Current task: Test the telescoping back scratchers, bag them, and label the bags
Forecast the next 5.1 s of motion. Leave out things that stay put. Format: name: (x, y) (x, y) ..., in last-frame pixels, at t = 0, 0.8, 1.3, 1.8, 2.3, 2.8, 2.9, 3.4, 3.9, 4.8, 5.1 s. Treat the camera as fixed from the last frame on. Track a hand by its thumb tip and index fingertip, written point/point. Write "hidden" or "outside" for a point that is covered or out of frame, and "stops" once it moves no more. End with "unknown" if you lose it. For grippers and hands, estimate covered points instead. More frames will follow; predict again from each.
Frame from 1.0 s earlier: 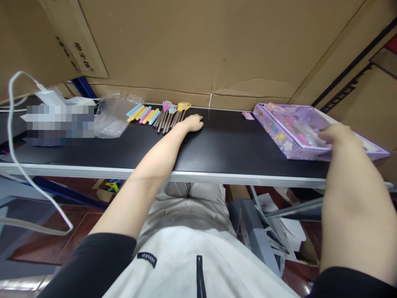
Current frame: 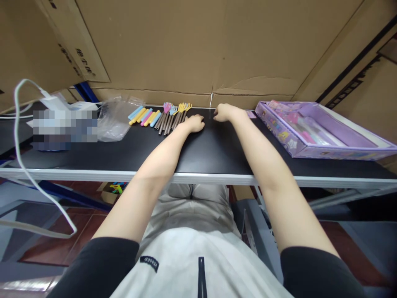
yellow-claw telescoping back scratcher: (177, 117) (177, 117) (177, 117) (177, 117) (177, 117) (178, 117) (179, 116) (197, 109) (206, 112) (208, 115) (209, 116)
left hand: (201, 123)/(203, 118) (199, 123)/(194, 118) (187, 121)/(184, 115) (187, 121)/(183, 114) (184, 121)/(183, 118) (184, 120)/(183, 119) (183, 118)/(183, 118) (193, 117)/(200, 111) (192, 116)/(195, 115) (181, 112)/(183, 111) (160, 113)/(153, 110)
right hand: (213, 121)/(214, 116) (213, 123)/(209, 116) (212, 120)/(210, 115) (212, 120)/(210, 116) (212, 121)/(210, 116) (212, 121)/(210, 116) (212, 121)/(210, 116) (203, 117)/(196, 106) (205, 113)/(204, 115) (210, 117)/(206, 115) (210, 118)/(207, 117)

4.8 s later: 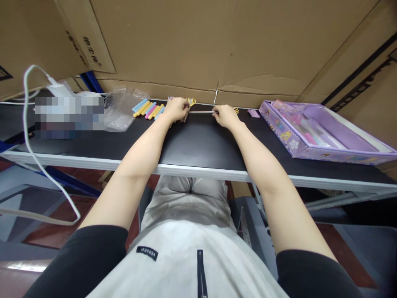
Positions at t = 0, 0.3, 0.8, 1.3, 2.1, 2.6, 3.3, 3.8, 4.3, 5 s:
yellow handle sleeve: (155, 112) (156, 110) (158, 108) (160, 107) (174, 106) (175, 106) (177, 105) (175, 105) (175, 104) (175, 101)
left hand: (185, 107)/(187, 107) (164, 107)/(158, 104) (162, 108)/(157, 106) (162, 108)/(156, 106) (174, 108)/(180, 106) (176, 109)/(181, 105) (178, 108)/(181, 104) (174, 108)/(175, 108) (174, 107)/(176, 107) (173, 102)/(177, 104)

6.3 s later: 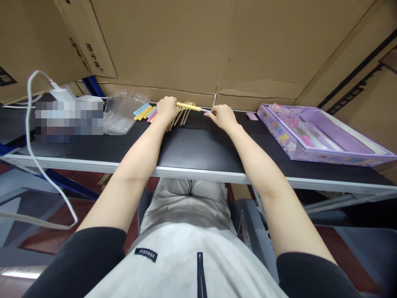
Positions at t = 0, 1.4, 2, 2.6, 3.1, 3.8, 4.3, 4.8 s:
yellow-claw telescoping back scratcher: (209, 110) (208, 109) (205, 114) (206, 112) (211, 114) (206, 119) stops
yellow handle sleeve: (189, 106) (192, 106) (189, 109) (194, 114) (206, 119) (205, 127) (207, 123) (207, 123)
left hand: (175, 105)/(174, 105) (175, 105)/(176, 105) (184, 110)/(183, 108) (197, 116)/(197, 116) (203, 124)/(205, 119) (205, 123)/(205, 121) (202, 125)/(202, 121) (201, 125)/(203, 120)
right hand: (204, 113)/(208, 115) (207, 110)/(209, 116) (204, 115)/(204, 119) (208, 114)/(205, 116) (216, 116)/(211, 112) (210, 122)/(202, 118) stops

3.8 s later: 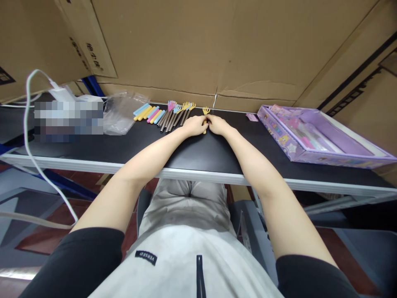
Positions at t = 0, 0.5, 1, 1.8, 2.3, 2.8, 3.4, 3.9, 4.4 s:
yellow-claw telescoping back scratcher: (206, 120) (207, 118) (207, 118) (207, 118) (207, 117) (209, 116) (209, 112) (214, 107) (209, 106)
yellow handle sleeve: (205, 127) (207, 124) (207, 124) (207, 124) (207, 123) (204, 120) (200, 117) (199, 113) (192, 111)
left hand: (205, 124)/(205, 121) (202, 126)/(202, 121) (201, 126)/(203, 121) (201, 126)/(204, 125) (201, 124)/(207, 125) (202, 125)/(204, 125) (193, 122)/(200, 117) (201, 115)/(202, 116) (197, 113)/(198, 115)
right hand: (210, 123)/(202, 119) (209, 120)/(206, 115) (211, 122)/(208, 117) (211, 122)/(207, 117) (211, 121)/(207, 118) (211, 122)/(207, 118) (211, 119)/(208, 117) (214, 96)/(218, 105) (208, 97)/(215, 106)

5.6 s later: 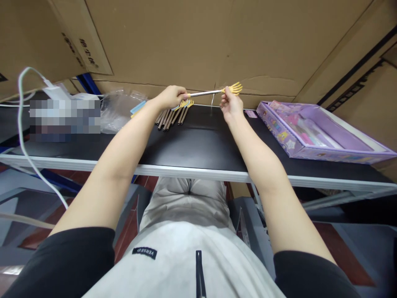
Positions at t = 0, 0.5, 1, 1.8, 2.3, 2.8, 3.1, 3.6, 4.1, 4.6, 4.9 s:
yellow-claw telescoping back scratcher: (207, 93) (207, 97) (208, 97) (207, 97) (203, 101) (213, 93) (215, 95) (204, 98) (202, 102) (205, 95) (211, 96)
yellow handle sleeve: (180, 96) (158, 101) (156, 100) (176, 103) (187, 107) (166, 99) (165, 99) (177, 104) (185, 108) (161, 101) (162, 101)
left hand: (186, 97)/(183, 103) (164, 102)/(162, 106) (161, 100)/(161, 104) (181, 102)/(180, 108) (192, 105)/(189, 112) (168, 99)/(169, 104) (168, 98)/(168, 103) (184, 104)/(182, 110) (191, 106)/(187, 112) (168, 101)/(167, 106) (168, 101)/(165, 107)
right hand: (227, 78)/(224, 92) (244, 80)/(248, 94) (247, 82)/(252, 96) (227, 86)/(232, 95) (208, 89)/(213, 99) (250, 84)/(253, 91) (254, 89)/(258, 94) (217, 87)/(222, 96) (204, 88)/(212, 100) (237, 84)/(241, 92) (251, 82)/(254, 93)

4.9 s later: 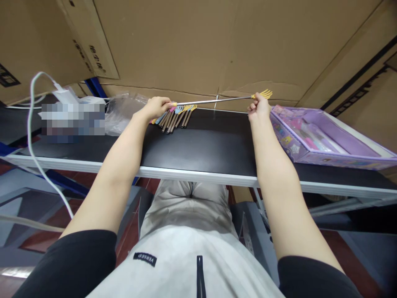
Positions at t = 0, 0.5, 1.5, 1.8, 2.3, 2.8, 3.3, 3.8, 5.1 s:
yellow-claw telescoping back scratcher: (215, 100) (216, 101) (205, 106) (206, 105) (210, 105) (223, 109) (211, 113) (216, 119) (220, 120)
yellow handle sleeve: (166, 105) (165, 104) (189, 112) (190, 112) (195, 116) (211, 116) (208, 121) (218, 125) (220, 127)
left hand: (172, 105)/(169, 111) (168, 105)/(167, 110) (196, 111)/(190, 118) (196, 111)/(190, 118) (202, 115)/(194, 121) (202, 125)/(201, 126) (207, 129)/(201, 133) (206, 133)/(203, 136) unknown
right hand: (254, 87)/(258, 98) (255, 87)/(260, 99) (206, 93)/(216, 105) (206, 92)/(216, 104) (211, 93)/(219, 101) (229, 95)/(235, 103) (204, 119)/(206, 117) (213, 123)/(214, 119) (220, 120)/(220, 127)

